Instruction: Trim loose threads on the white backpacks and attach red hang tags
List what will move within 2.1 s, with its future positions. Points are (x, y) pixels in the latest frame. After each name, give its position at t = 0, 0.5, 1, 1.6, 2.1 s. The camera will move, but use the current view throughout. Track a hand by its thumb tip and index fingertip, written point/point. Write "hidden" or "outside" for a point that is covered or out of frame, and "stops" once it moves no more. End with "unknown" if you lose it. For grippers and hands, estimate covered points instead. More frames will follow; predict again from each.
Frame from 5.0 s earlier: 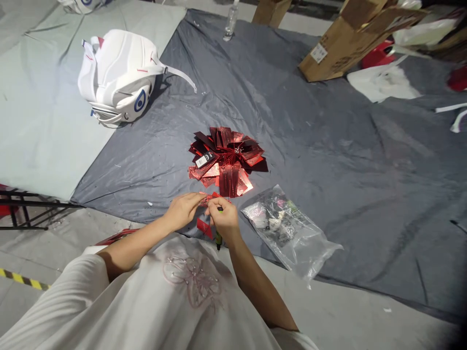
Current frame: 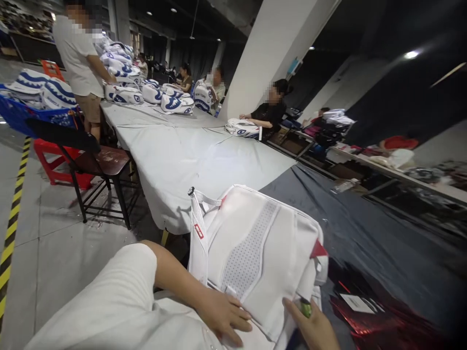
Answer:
white backpack with blue and red accents: (257, 261) (257, 277) (269, 288) (253, 249) (257, 246)
green thread trimming pen: (306, 307) (301, 331) (321, 331) (353, 330) (334, 320)
left hand: (231, 346)/(229, 348) (318, 313)/(306, 293) (313, 247)/(298, 236) (295, 280)/(290, 273) (292, 287)/(289, 280)
right hand: (288, 303)/(294, 307) (292, 320)/(289, 319) unknown

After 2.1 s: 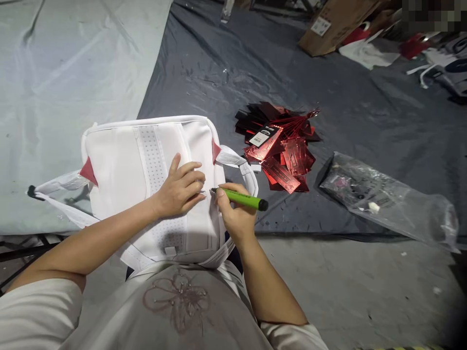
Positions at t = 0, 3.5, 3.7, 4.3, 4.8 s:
white backpack with blue and red accents: (155, 190) (188, 250) (188, 230) (195, 243) (180, 225)
green thread trimming pen: (239, 198) (229, 226) (211, 222) (215, 238) (228, 197)
left hand: (205, 195)/(200, 191) (192, 193)/(203, 159) (188, 188)/(203, 140) (189, 193)/(207, 146) (186, 187)/(205, 143)
right hand: (219, 189)/(219, 188) (220, 213)/(207, 196) (204, 210)/(192, 196) (202, 219)/(193, 215) (207, 191)/(214, 171)

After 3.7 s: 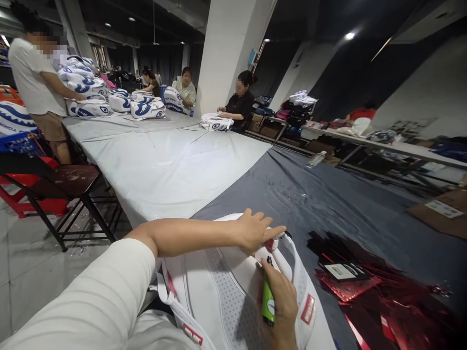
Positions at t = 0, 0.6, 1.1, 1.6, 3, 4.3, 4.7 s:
white backpack with blue and red accents: (237, 290) (242, 307) (235, 278) (231, 277) (237, 279) (234, 278) (231, 278)
green thread trimming pen: (269, 295) (271, 310) (295, 285) (270, 260) (274, 276) (264, 270) (266, 272)
left hand: (255, 252)/(283, 227) (251, 258)/(286, 233) (250, 253)/(284, 230) (250, 254)/(280, 230) (250, 248)/(270, 228) (249, 241)/(268, 231) (250, 240)/(267, 231)
right hand: (264, 280)/(260, 258) (260, 285)/(259, 271) (274, 266)/(285, 254) (260, 266)/(271, 241) (263, 272)/(257, 261) (255, 264)/(255, 260) (255, 262)/(254, 260)

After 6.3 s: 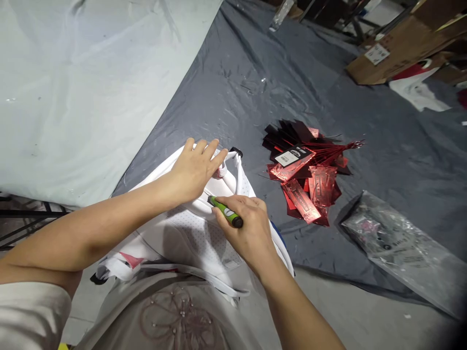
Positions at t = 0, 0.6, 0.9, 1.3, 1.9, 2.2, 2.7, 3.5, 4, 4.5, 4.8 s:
white backpack with blue and red accents: (191, 230) (192, 232) (201, 236) (200, 248) (195, 246) (196, 244) (190, 239) (192, 232) (194, 233) (190, 234) (188, 235)
green thread trimming pen: (225, 211) (218, 207) (220, 214) (200, 222) (197, 222) (202, 214) (196, 151) (212, 177) (184, 193) (186, 194) (192, 198)
left hand: (203, 178)/(223, 151) (203, 178)/(223, 151) (189, 194)/(224, 149) (177, 187)/(213, 141) (164, 193)/(192, 138) (167, 184)/(194, 142) (167, 182)/(179, 138) (168, 179)/(182, 138) stops
right hand: (212, 206)/(210, 200) (212, 207)/(207, 201) (210, 212)/(208, 207) (186, 231)/(185, 223) (189, 222)/(183, 212) (193, 216)/(187, 202) (187, 182)/(188, 150) (203, 187)/(199, 164) (184, 195)/(179, 189) (185, 198)/(179, 188) (186, 199)/(179, 189)

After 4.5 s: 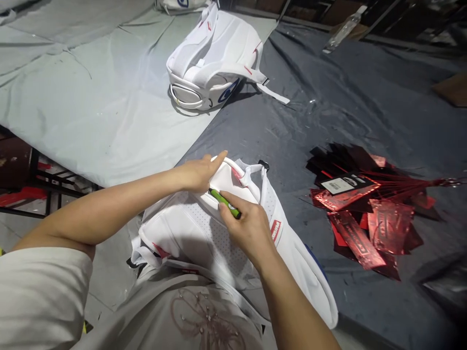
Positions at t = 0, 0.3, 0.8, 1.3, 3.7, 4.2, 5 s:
white backpack with blue and red accents: (223, 243) (221, 243) (221, 241) (223, 243) hidden hidden (232, 258)
green thread trimming pen: (225, 203) (230, 208) (227, 207) (225, 204) outside (449, 335) (367, 263)
clear plastic bag of small items: (447, 292) (447, 292) (447, 292) (447, 292) outside (452, 301) outside
right hand: (224, 207)/(217, 196) (224, 208)/(217, 197) (223, 207)/(218, 199) (223, 204)/(216, 193) (421, 308)/(447, 292) (403, 266)/(414, 271) (337, 244)/(321, 234)

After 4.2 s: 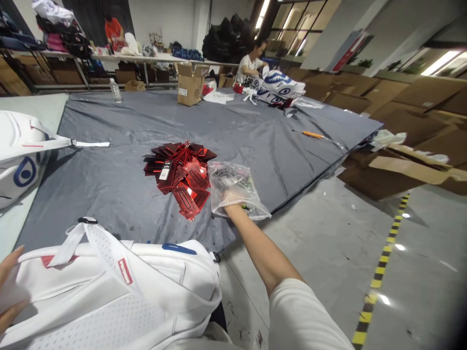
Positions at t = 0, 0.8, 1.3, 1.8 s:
green thread trimming pen: (245, 205) (127, 256) (72, 290) (28, 306)
clear plastic bag of small items: (235, 191) (223, 205) stops
right hand: (217, 192)/(222, 190) (107, 262)/(106, 259) (74, 291)/(73, 297) (15, 317)/(23, 310)

